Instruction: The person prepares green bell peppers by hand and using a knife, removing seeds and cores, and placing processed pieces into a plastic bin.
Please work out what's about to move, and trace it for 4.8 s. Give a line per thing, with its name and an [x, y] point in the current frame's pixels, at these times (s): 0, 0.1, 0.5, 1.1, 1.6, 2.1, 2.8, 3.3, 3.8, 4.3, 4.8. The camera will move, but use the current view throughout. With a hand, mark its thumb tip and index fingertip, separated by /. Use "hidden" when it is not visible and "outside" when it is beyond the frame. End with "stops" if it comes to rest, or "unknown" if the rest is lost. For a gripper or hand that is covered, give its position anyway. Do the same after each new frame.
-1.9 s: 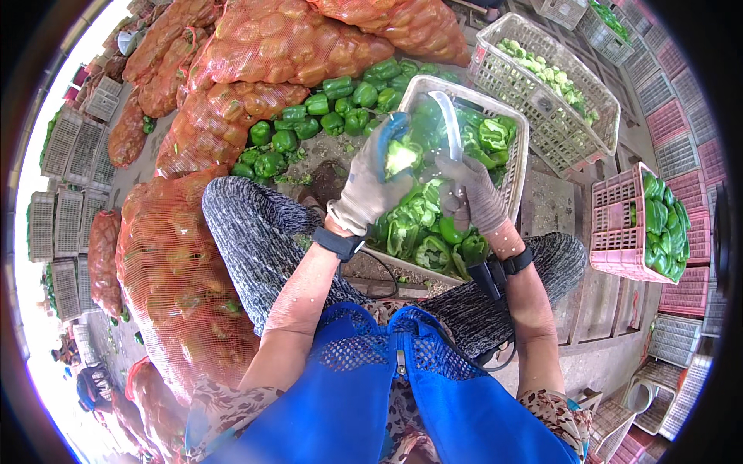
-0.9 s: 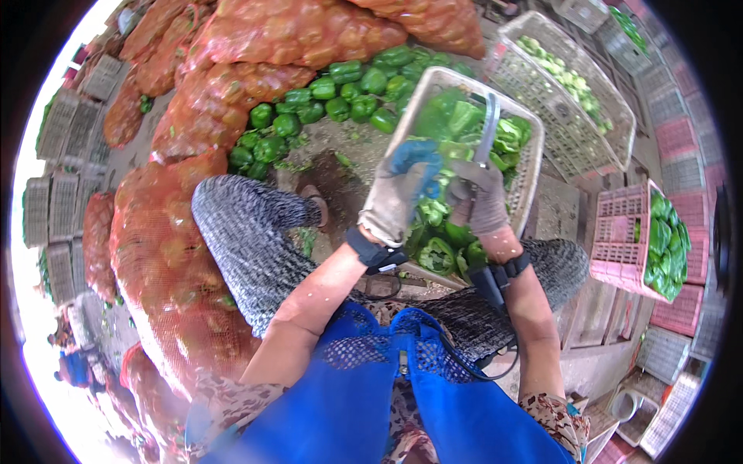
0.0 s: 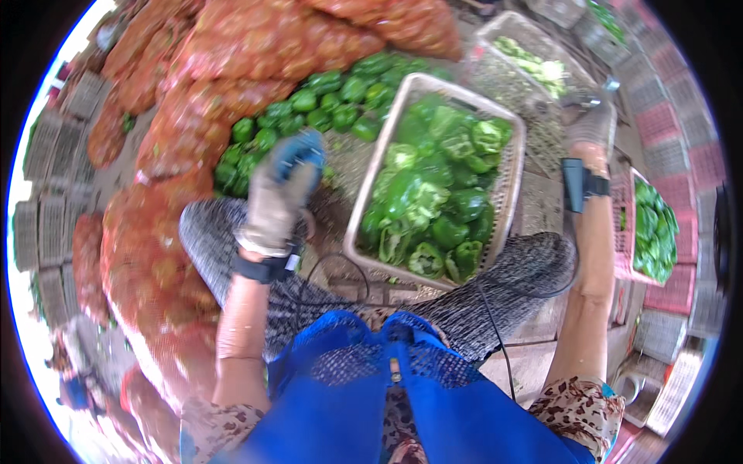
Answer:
knife: [606, 90] [588, 83] [430, 85] [371, 118] [376, 118] [355, 101] [458, 134] [474, 152] [463, 155] [486, 155] [490, 164]
green bell pepper: hidden hidden [253, 165] [253, 165] [251, 167] [267, 104] [428, 172] [439, 188] [449, 188] [458, 180] [456, 181]
left hand: [307, 166]/[308, 145] [189, 165]/[189, 140] [118, 224]/[118, 223] [249, 197]/[241, 189] [268, 171]/[255, 168] [270, 132]/[260, 97] [427, 201]/[431, 133] [455, 205]/[435, 162] [451, 196]/[452, 169] [463, 197]/[444, 155] [459, 189]/[444, 151]
right hand: [579, 86]/[565, 87] [577, 79]/[565, 80] [432, 98]/[431, 100] [400, 124]/[380, 104] [401, 125]/[386, 105] [378, 116]/[373, 103] [460, 153]/[442, 161] [464, 171]/[451, 168] [468, 170]/[450, 173] [472, 170]/[454, 162] [468, 176]/[462, 164]

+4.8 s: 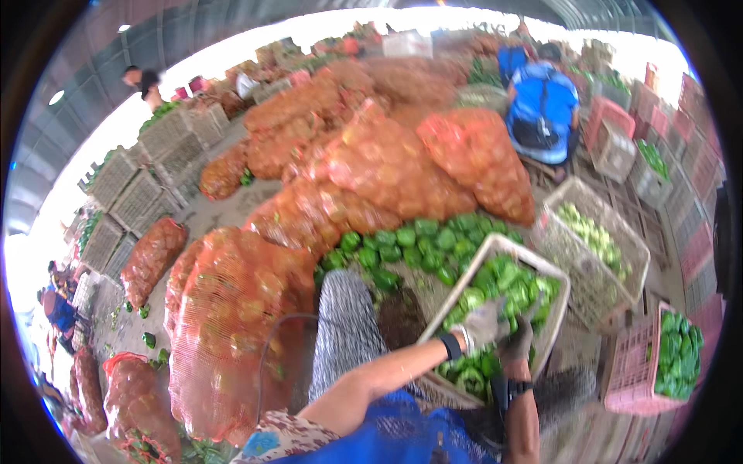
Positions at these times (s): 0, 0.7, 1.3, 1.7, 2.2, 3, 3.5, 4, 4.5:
knife: [534, 309] [523, 313] [527, 299] [502, 303] [517, 305] [608, 257] [483, 277] [441, 266] [455, 246]
green bell pepper: [506, 316] [474, 303] [471, 298] [471, 308] [478, 317] hidden hidden hidden hidden
left hand: [507, 323]/[501, 295] [475, 318]/[479, 311] [473, 314]/[476, 308] [466, 308]/[472, 305] [481, 317]/[484, 310] [342, 233]/[353, 224] [311, 315]/[316, 317] [347, 384]/[344, 385] [350, 318]/[342, 315]
right hand: [517, 317]/[514, 309] [514, 320]/[521, 315] [495, 323]/[502, 318] [489, 320]/[488, 320] [500, 321]/[499, 318] [595, 254]/[583, 259] [479, 293]/[480, 290] [462, 276]/[449, 260] [459, 266]/[459, 253]

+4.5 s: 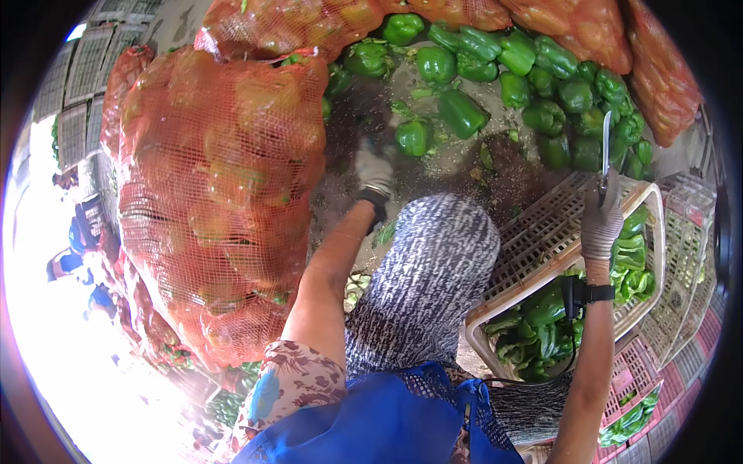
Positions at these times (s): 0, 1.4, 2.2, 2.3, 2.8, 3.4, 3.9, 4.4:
knife: [606, 151] [598, 154] [592, 149] [593, 150] [588, 146] [588, 147] [586, 151] [590, 156]
small green bell pepper: [413, 137] [413, 137] [413, 137] [413, 137] [413, 137] [413, 137] [413, 137] [457, 182]
dark green bell pepper: [324, 109] [331, 106] [346, 119] [355, 116] [386, 159] [515, 203] stops
large green bell pepper: [368, 58] [368, 58] [368, 58] [368, 58] [368, 58] [368, 58] [409, 92] [449, 133]
left hand: [387, 148]/[376, 139] [350, 106]/[335, 96] [351, 135]/[331, 119] [364, 141]/[348, 124] [371, 140]/[358, 130] [463, 182]/[451, 154] [378, 59]/[363, 54] [397, 85]/[394, 78]

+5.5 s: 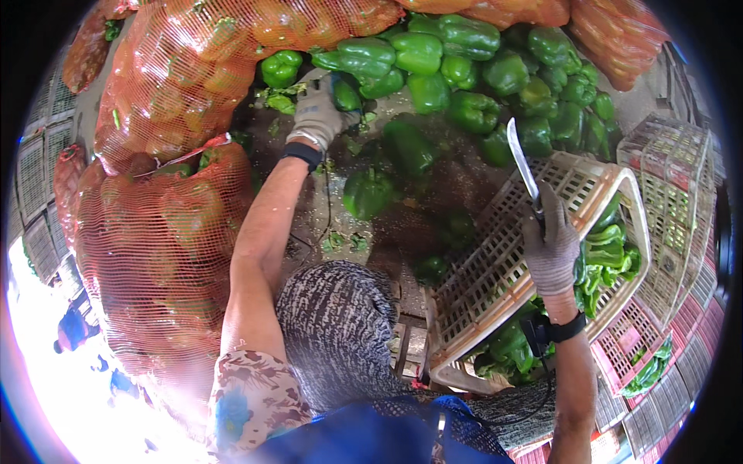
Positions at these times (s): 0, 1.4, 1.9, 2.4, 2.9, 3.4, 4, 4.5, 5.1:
knife: [524, 166] [535, 166] [539, 168] [538, 161] [530, 158] [532, 155] [534, 156] [531, 153] [527, 147]
round green bell pepper: [345, 95] [458, 170] stops
handful of pepper scraps: [282, 102] [356, 141] [357, 153] [370, 152] [361, 157] [366, 163] [364, 185] [360, 188] [361, 166]
left hand: [352, 115]/[330, 77] [351, 107]/[336, 82] [295, 128]/[278, 114] [360, 138]/[366, 112] [358, 165]/[366, 144] [369, 172]/[364, 141] [355, 198]/[386, 159] [349, 196]/[370, 176] [367, 178]/[359, 163]

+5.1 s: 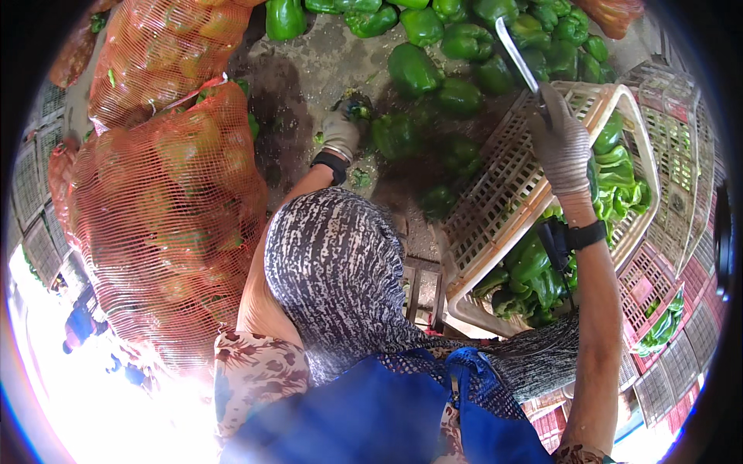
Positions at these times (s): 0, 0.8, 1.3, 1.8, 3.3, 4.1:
knife: [519, 58] [511, 47] [506, 40] [525, 46] [531, 53] [531, 43]
large green bell pepper: [394, 135] [394, 135] [394, 135] [394, 135] [394, 135] [411, 123]
right hand: [534, 113]/[540, 85] [507, 99]/[507, 74] [518, 87]/[522, 78] [528, 89]/[536, 73] stops

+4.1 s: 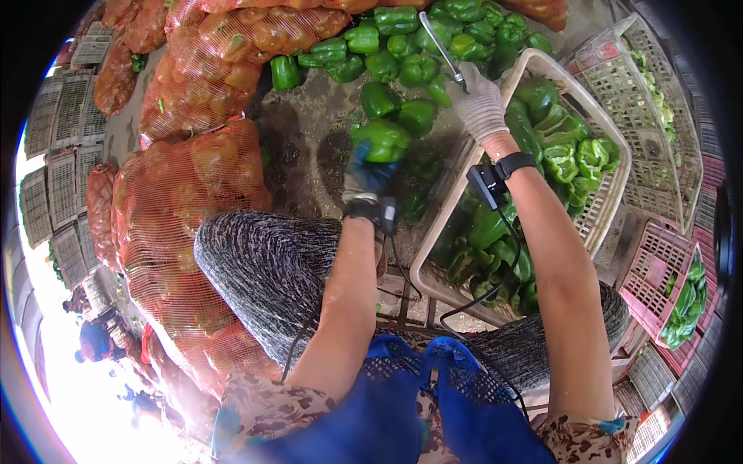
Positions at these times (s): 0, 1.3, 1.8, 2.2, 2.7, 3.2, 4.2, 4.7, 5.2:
knife: [441, 49] [627, 283] [587, 230] [531, 207] [478, 193] [471, 174] [460, 192] hidden hidden
large green bell pepper: [381, 142] [557, 243] [513, 212] [487, 195] [462, 187] [466, 182] [429, 165] [433, 197] [421, 184]
left hand: [376, 143]/[384, 131] [546, 260]/[553, 225] [494, 228]/[507, 208] [490, 227]/[475, 184] [466, 214]/[445, 173] [466, 209]/[442, 171] [414, 175]/[413, 164] [436, 206]/[427, 177] [394, 184]/[413, 168]
right hand: [448, 83]/[459, 68] [595, 322]/[600, 265] [556, 279]/[550, 230] [512, 252]/[535, 227] [472, 237]/[477, 231] [467, 223]/[468, 222] [476, 236]/[481, 241] [460, 228]/[474, 200] [463, 177]/[463, 173]

